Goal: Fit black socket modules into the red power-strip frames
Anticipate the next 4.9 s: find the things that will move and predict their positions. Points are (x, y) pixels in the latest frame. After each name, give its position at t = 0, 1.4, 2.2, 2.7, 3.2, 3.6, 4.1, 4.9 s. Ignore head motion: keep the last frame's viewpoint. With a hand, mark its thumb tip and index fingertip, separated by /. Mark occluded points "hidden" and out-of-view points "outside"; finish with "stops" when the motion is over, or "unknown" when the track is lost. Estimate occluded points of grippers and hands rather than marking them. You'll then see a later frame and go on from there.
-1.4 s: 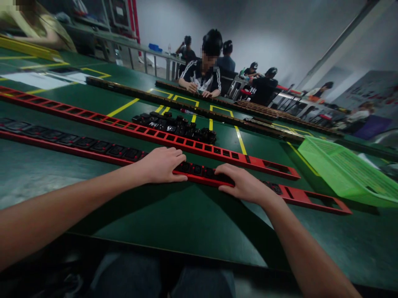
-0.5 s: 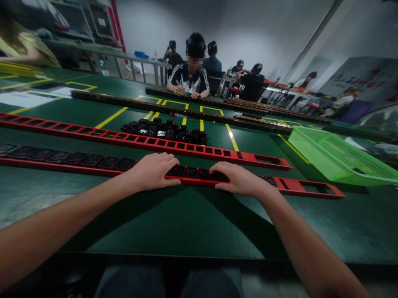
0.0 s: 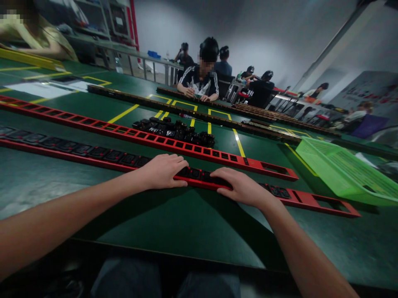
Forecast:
red power-strip frame filled with black socket modules: (142, 165) (147, 166) (147, 165) (150, 166) (150, 167) (150, 165) (152, 165) (158, 169)
left hand: (186, 183)/(185, 169) (185, 183)/(185, 169) (185, 183)/(185, 169) (188, 183)/(187, 168) (189, 180)/(188, 168) (189, 175)/(188, 171) stops
right hand: (219, 189)/(208, 176) (213, 190)/(207, 171) (211, 191)/(206, 170) (223, 189)/(217, 172) (217, 190)/(208, 174) (216, 189)/(207, 176) (216, 190)/(206, 170) (216, 192)/(207, 176)

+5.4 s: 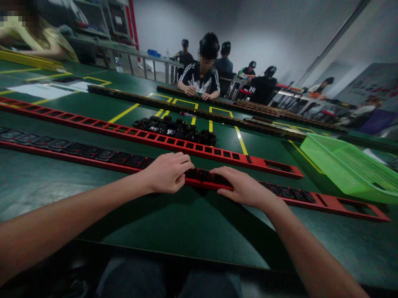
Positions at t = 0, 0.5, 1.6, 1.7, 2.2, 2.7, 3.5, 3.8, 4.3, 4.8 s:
red power-strip frame filled with black socket modules: (160, 168) (161, 168) (163, 170) (164, 168) (164, 169) (166, 169) (165, 169) (166, 169) (172, 171) (171, 171)
right hand: (219, 190)/(208, 172) (219, 190)/(208, 172) (227, 190)/(217, 166) (227, 190)/(218, 165) (219, 188)/(209, 174) (218, 189)/(209, 173) (217, 189)/(207, 173) (214, 191)/(205, 168) (223, 189)/(213, 165) (218, 189)/(206, 173)

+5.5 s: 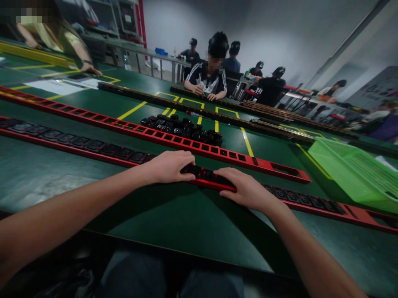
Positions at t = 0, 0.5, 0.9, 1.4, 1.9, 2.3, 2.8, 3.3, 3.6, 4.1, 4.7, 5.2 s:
right hand: (221, 192)/(212, 173) (223, 191)/(212, 174) (223, 190)/(212, 174) (223, 191)/(212, 174) (222, 192)/(212, 172) (222, 192)/(211, 173) (230, 192)/(219, 171) (226, 189)/(220, 180) (226, 189)/(220, 180) (225, 188)/(221, 180) (222, 190)/(211, 173) (221, 192)/(209, 171)

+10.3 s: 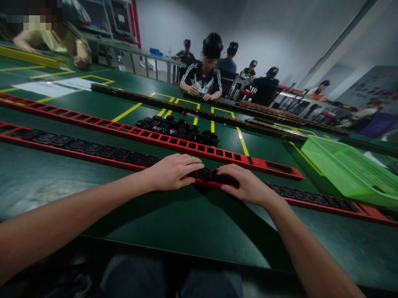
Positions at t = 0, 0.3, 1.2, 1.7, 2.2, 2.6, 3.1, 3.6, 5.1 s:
red power-strip frame filled with black socket modules: (185, 171) (186, 172) (185, 171) (183, 171) (192, 173) (194, 174) stops
left hand: (194, 180)/(204, 168) (193, 182)/(204, 174) (193, 174)/(193, 168) (191, 173)/(190, 166) (192, 173)/(194, 165) (194, 173)/(194, 166) (194, 173)/(194, 166) (193, 173)/(194, 166) (195, 179)/(201, 174)
right hand: (223, 186)/(216, 177) (220, 185)/(213, 178) (220, 185)/(214, 178) (223, 188)/(214, 168) (227, 184)/(221, 173) (221, 187)/(213, 176) (221, 188)/(213, 175) (232, 171)/(224, 168) (220, 185)/(214, 181)

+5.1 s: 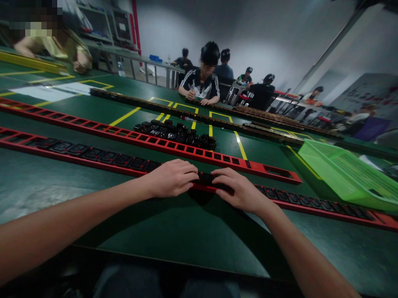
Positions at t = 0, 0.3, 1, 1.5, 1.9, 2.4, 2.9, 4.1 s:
red power-strip frame filled with black socket modules: (193, 178) (194, 179) (194, 179) (202, 181) (203, 182) (202, 182) (212, 181) (217, 184)
left hand: (192, 184)/(199, 179) (192, 190)/(206, 181) (185, 176)/(189, 171) (190, 179)/(195, 175) (191, 180)/(198, 175) (191, 180)/(197, 175) (189, 177)/(191, 172) (188, 178)/(186, 171)
right hand: (218, 190)/(211, 186) (216, 193)/(206, 187) (217, 193)/(211, 170) (222, 187)/(216, 173) (216, 191)/(209, 181) (215, 193)/(208, 173) (227, 194)/(218, 170) (226, 193)/(219, 165)

